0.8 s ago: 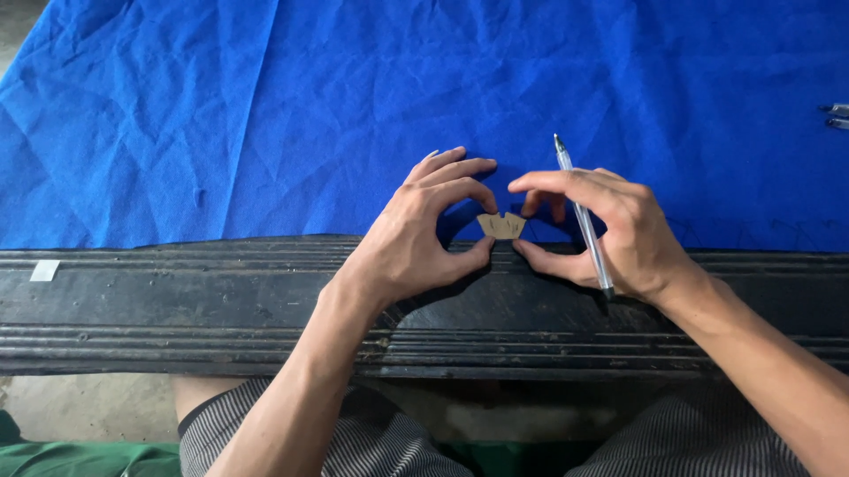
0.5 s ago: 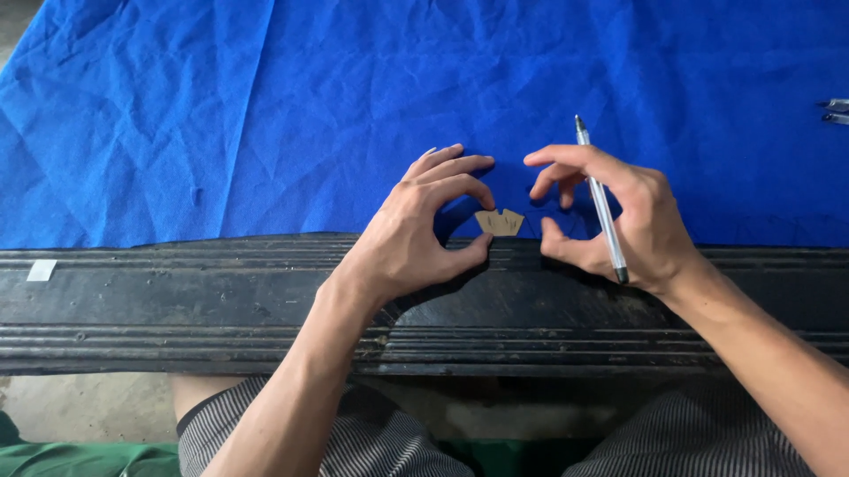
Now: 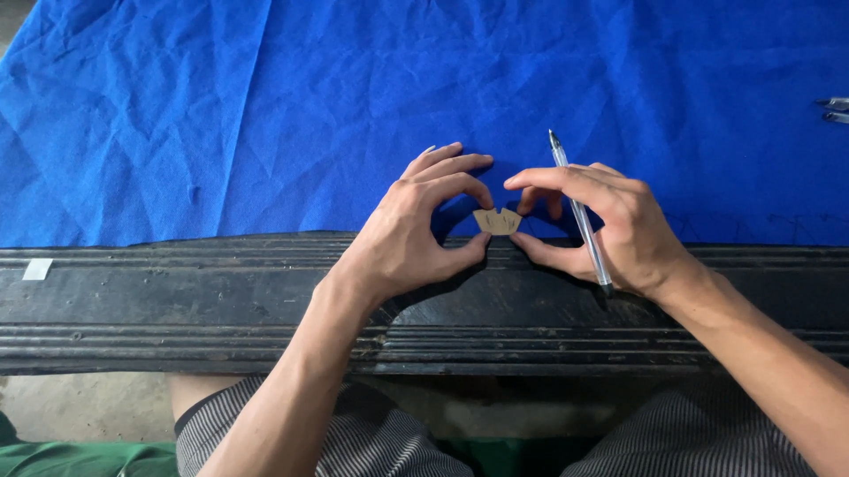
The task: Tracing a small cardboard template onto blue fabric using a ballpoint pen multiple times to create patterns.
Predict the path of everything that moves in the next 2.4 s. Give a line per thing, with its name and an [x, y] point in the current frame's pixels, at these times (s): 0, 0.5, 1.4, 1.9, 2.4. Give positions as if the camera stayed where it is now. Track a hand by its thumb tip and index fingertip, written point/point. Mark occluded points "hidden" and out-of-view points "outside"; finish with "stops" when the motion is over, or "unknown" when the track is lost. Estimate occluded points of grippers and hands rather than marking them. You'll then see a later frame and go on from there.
clear ballpoint pen: [580, 212] [577, 212] [579, 209] [667, 166] [627, 209]
left hand: [482, 240]/[493, 211] [482, 240]/[494, 210] [505, 219]/[504, 222] stops
right hand: [514, 240]/[507, 185] [510, 237]/[506, 186] [512, 236]/[505, 177] [639, 145]/[618, 123] [538, 207]/[534, 188]

